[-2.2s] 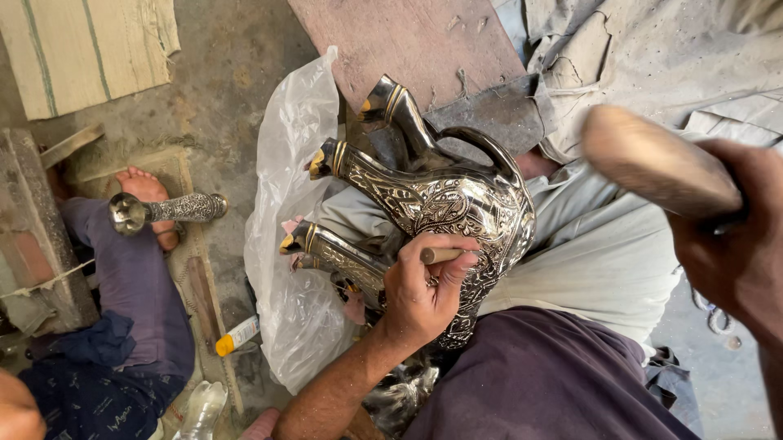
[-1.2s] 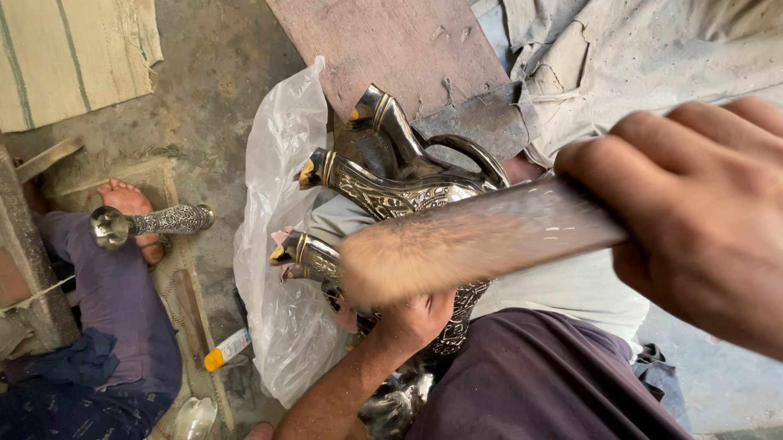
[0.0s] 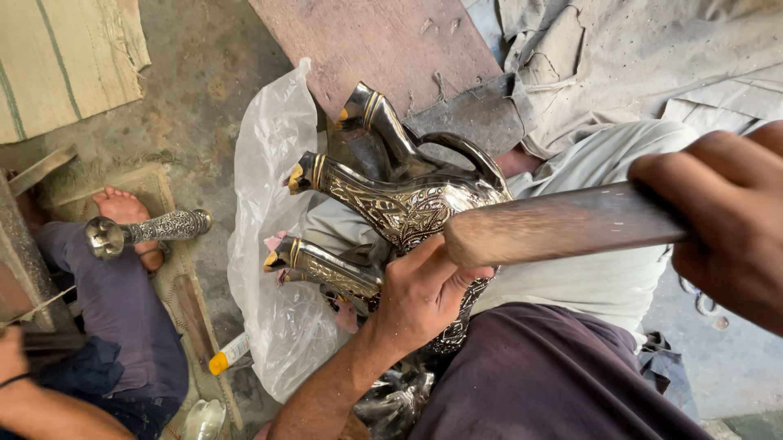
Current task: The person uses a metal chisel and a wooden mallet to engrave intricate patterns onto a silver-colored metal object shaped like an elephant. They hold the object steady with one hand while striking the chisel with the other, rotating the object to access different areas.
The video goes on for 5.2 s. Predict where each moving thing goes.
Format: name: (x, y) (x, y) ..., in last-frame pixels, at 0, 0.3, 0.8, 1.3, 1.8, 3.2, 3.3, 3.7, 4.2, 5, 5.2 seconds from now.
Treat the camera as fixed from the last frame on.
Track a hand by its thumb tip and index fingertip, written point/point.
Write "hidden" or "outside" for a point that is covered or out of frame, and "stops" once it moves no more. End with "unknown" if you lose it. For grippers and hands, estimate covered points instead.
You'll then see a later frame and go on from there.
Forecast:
small metal chisel: hidden (482, 252) (507, 249) (429, 222) (488, 196) (481, 186) (479, 185) (482, 191) (484, 194) (482, 192) (480, 199)
flat wooden mallet stick: (581, 222) (627, 218) (634, 245) (637, 229) (645, 192) (611, 123) (616, 110) (555, 136) (556, 142) (558, 130) (554, 147)
left hand: (487, 270)/(481, 248) (488, 266)/(488, 237) (496, 267)/(511, 234) (450, 231)/(428, 205) (509, 208)/(482, 185) (497, 202)/(468, 178) (497, 202)/(468, 177) (498, 204)/(471, 182) (499, 205)/(470, 177) (498, 206)/(471, 184) (495, 213)/(471, 190)
right hand: (671, 222)/(633, 167) (702, 240)/(666, 183) (660, 258)/(652, 208) (616, 275)/(658, 251) (638, 238)/(672, 187) (696, 144)/(687, 93) (679, 156)/(680, 121) (643, 151)/(640, 126) (651, 149)/(633, 125) (631, 152)/(620, 115) (645, 162)/(627, 135)

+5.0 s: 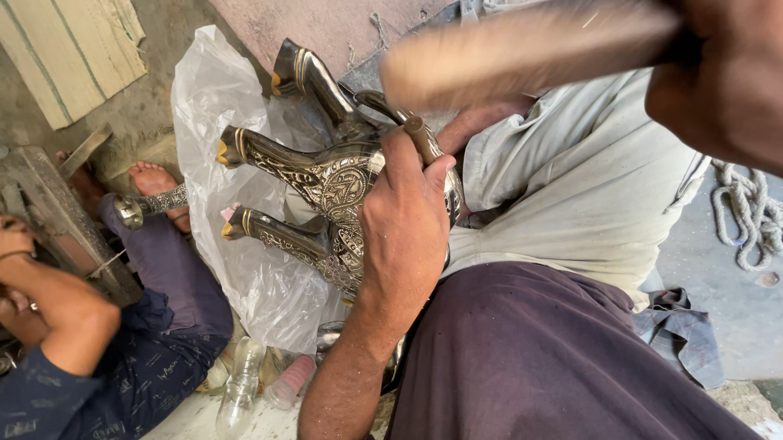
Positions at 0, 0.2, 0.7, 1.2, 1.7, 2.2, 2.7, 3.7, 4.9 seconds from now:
engraved silver metal elephant: (351, 210) (351, 210) (351, 210) (351, 210) (351, 210) (351, 210) (351, 210) (374, 233) (434, 263)
small metal chisel: (426, 145) (427, 153) (422, 144) (422, 141) (419, 150) (388, 184) (405, 154) (311, 317) (303, 269)
flat wooden mallet stick: (551, 49) (547, 73) (536, 40) (597, 4) outside (534, 39) (514, 48) (412, 119) (679, 170)
left hand: (449, 159)/(410, 138) (449, 167)/(412, 144) (443, 160)/(403, 129) (446, 159)/(408, 135) (439, 168)/(407, 143) (416, 184)/(379, 164) (428, 162)/(389, 138) (303, 322)/(314, 316) (286, 241)/(297, 246)
right hand: (652, 61)/(632, 11) (675, 70)/(641, 38) (648, 69)/(605, 16) (616, 24)/outside (624, 28)/outside (599, 86)/(592, 3) (654, 52)/outside (387, 141)/(378, 108) (628, 219)/(643, 196)

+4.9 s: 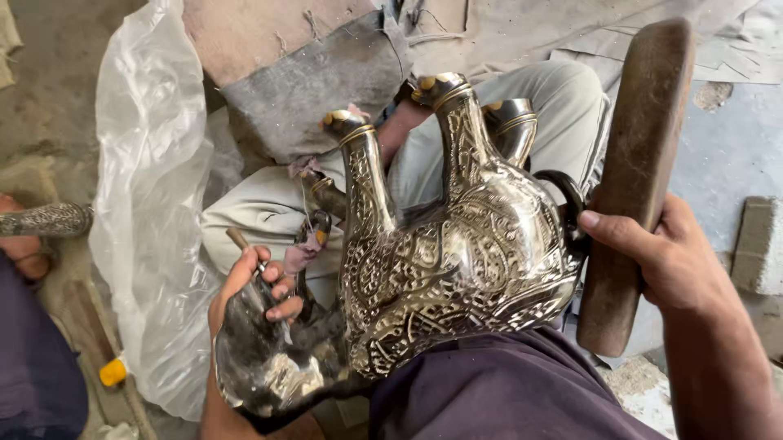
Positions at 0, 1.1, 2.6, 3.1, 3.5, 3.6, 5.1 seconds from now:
engraved silver metal elephant: (422, 269) (434, 244) (442, 200) stops
small metal chisel: (264, 279) (165, 270) (581, 159) (572, 163) (579, 170) (575, 167) (572, 174)
flat wooden mallet stick: (634, 183) (636, 166) (757, 95) (748, 80) outside (725, 95) outside
left hand: (246, 244)/(260, 250) (204, 265)/(202, 251) (604, 200)/(585, 145) (596, 204)/(567, 155) (591, 207)/(571, 162) (592, 206)/(569, 163) (586, 213)/(565, 171)
right hand: (600, 222)/(602, 209) (583, 204)/(604, 187) outside outside outside outside outside

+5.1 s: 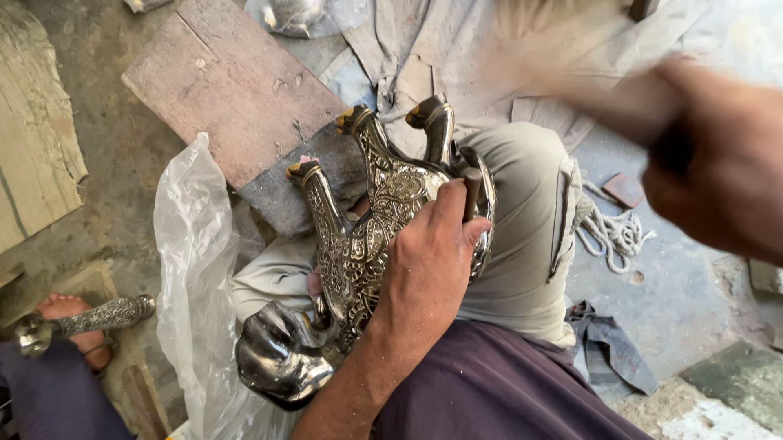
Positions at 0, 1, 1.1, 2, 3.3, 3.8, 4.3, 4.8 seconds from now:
small metal chisel: (471, 199) (479, 197) (478, 201) (482, 197) (485, 202) (482, 222) (483, 208) (488, 205)
flat wooden mallet stick: (606, 98) (651, 79) (589, 148) (715, 101) (691, 105) (589, 166) (665, 100) (734, 102)
right hand: (645, 145)/(637, 78) (687, 138)/(664, 81) (687, 148)/(666, 87) (689, 165)/(660, 126) (639, 169)/(620, 118) (660, 167)/(635, 128) (670, 159)/(655, 129) (672, 157)/(661, 133)

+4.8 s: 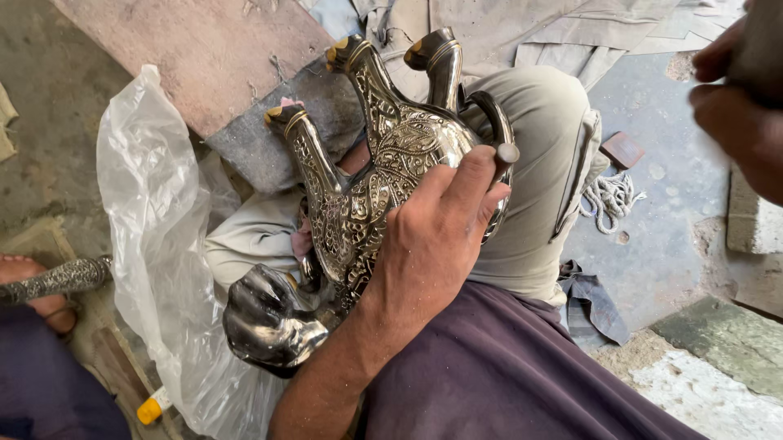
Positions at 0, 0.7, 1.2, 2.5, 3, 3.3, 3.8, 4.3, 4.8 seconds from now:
small metal chisel: (502, 166) (500, 172) (495, 179) (488, 181) (492, 180) (482, 186) stops
flat wooden mallet stick: (761, 55) (751, 69) (652, 84) (755, 46) (768, 49) (593, 119) (605, 103) (645, 92) (753, 38)
right hand: (685, 117)/(678, 90) (696, 116)/(684, 94) (671, 119)/(664, 91) (678, 119)/(656, 88) (641, 105)/(646, 32) (682, 117)/(671, 80) (676, 109)/(670, 72) (684, 120)/(686, 86) (679, 114)/(680, 75)

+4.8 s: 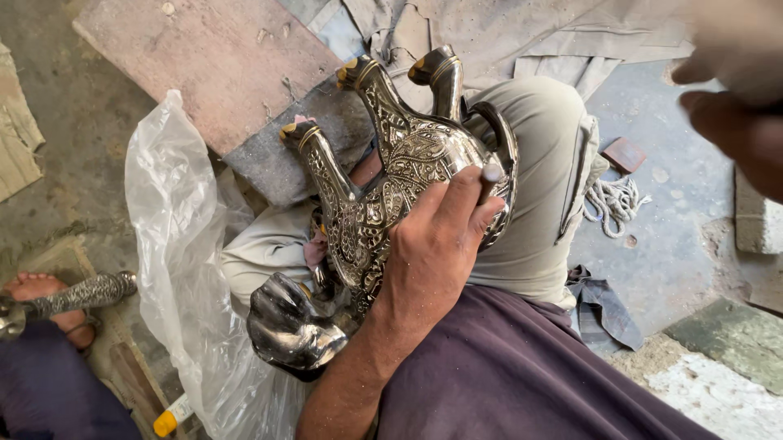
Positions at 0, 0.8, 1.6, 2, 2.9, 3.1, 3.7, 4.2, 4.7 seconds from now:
small metal chisel: (488, 186) (481, 189) (482, 194) (481, 195) (475, 198) (477, 199) (471, 194) (465, 198) (465, 196)
flat wooden mallet stick: (740, 43) (662, 70) (654, 68) (605, 116) (760, 43) (704, 40) (755, 42) outside (706, 2)
left hand: (502, 207)/(488, 171) (499, 207)/(482, 176) (499, 210)/(482, 179) (501, 212)/(483, 176) (493, 214)/(477, 186) (494, 213)/(479, 185) (491, 209)/(475, 182) (488, 210)/(469, 188) (488, 211)/(468, 192)
right hand: (673, 116)/(672, 80) (688, 105)/(665, 72) (689, 109)/(660, 76) (683, 105)/(657, 73) (676, 102)/(664, 70) (661, 104)/(657, 68) (658, 113)/(659, 82) (641, 102)/(646, 68) (656, 88)/(663, 28)

